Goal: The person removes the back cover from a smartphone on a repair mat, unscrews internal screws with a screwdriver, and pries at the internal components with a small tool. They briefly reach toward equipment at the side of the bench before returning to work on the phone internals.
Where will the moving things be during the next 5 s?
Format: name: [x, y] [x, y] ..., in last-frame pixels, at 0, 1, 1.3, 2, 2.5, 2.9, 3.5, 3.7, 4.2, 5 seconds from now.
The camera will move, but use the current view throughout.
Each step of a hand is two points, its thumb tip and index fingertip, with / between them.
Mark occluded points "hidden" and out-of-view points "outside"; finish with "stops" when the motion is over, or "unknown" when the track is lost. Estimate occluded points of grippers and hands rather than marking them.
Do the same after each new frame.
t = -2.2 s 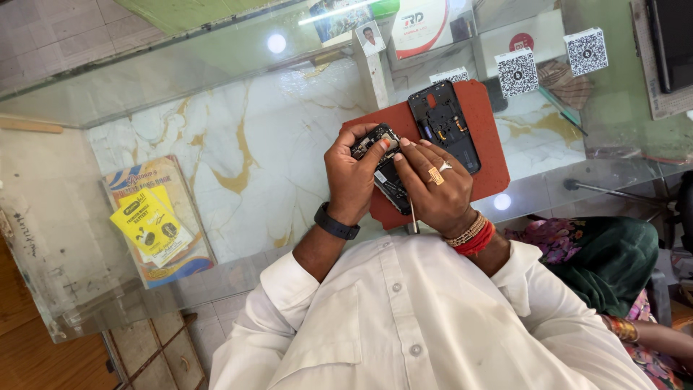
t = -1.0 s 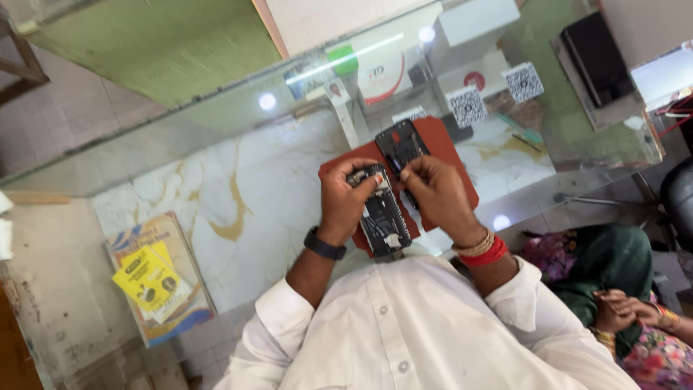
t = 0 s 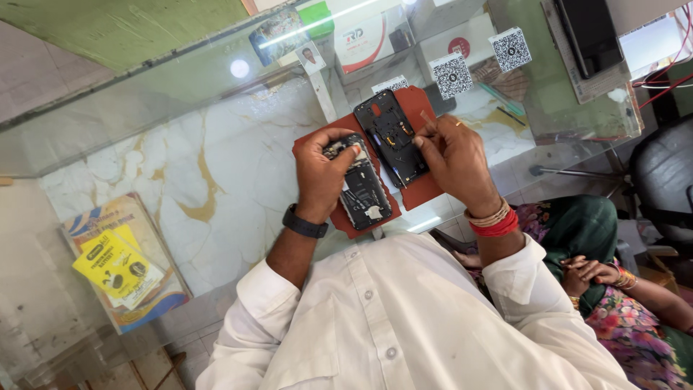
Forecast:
thin wooden stick: [431, 126] [463, 168] [418, 188] [413, 180] [433, 167] [422, 153] [411, 150] [408, 154] [399, 162] [409, 141]
left hand: [356, 146]/[354, 136] [342, 144]/[337, 130] [342, 144]/[338, 130] [340, 143]/[338, 129] [343, 147]/[340, 131] [346, 151]/[344, 136] stops
right hand: [416, 139]/[422, 134] [436, 150]/[453, 143] [396, 196]/[428, 149] [403, 183]/[435, 133] [427, 163]/[415, 155] [388, 153]/[377, 149] [373, 147]/[368, 141] [372, 148]/[369, 143] [370, 152]/[367, 146] [386, 142]/[380, 133]

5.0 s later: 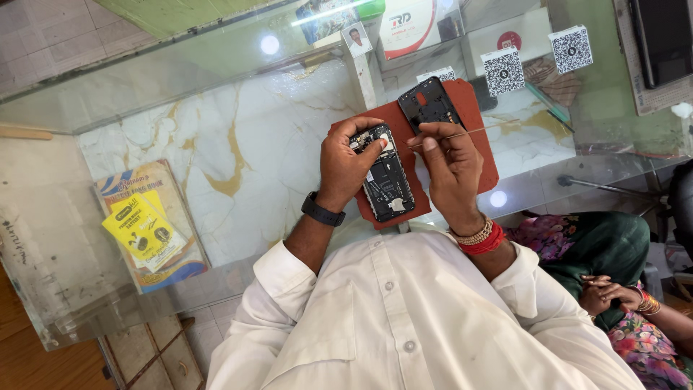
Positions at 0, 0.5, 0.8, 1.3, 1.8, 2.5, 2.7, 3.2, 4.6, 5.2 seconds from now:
thin wooden stick: [449, 136] [443, 122] [445, 121] [451, 123] [489, 149] [472, 185] [435, 203] [407, 200] [402, 190] [400, 190]
left hand: [384, 139]/[381, 122] [387, 138]/[382, 121] [386, 137]/[382, 119] [385, 140]/[380, 123] [381, 143]/[377, 126] [385, 145]/[383, 141] [387, 144]/[382, 141] [390, 142]/[385, 137] stops
right hand: [424, 135]/[419, 125] [409, 124]/[406, 118] [408, 125]/[405, 119] [422, 123]/[419, 118] [475, 146]/[477, 135] [464, 172]/[450, 165] [437, 188]/[426, 177] [406, 192]/[401, 174] [398, 192]/[398, 161] [397, 193]/[397, 160]

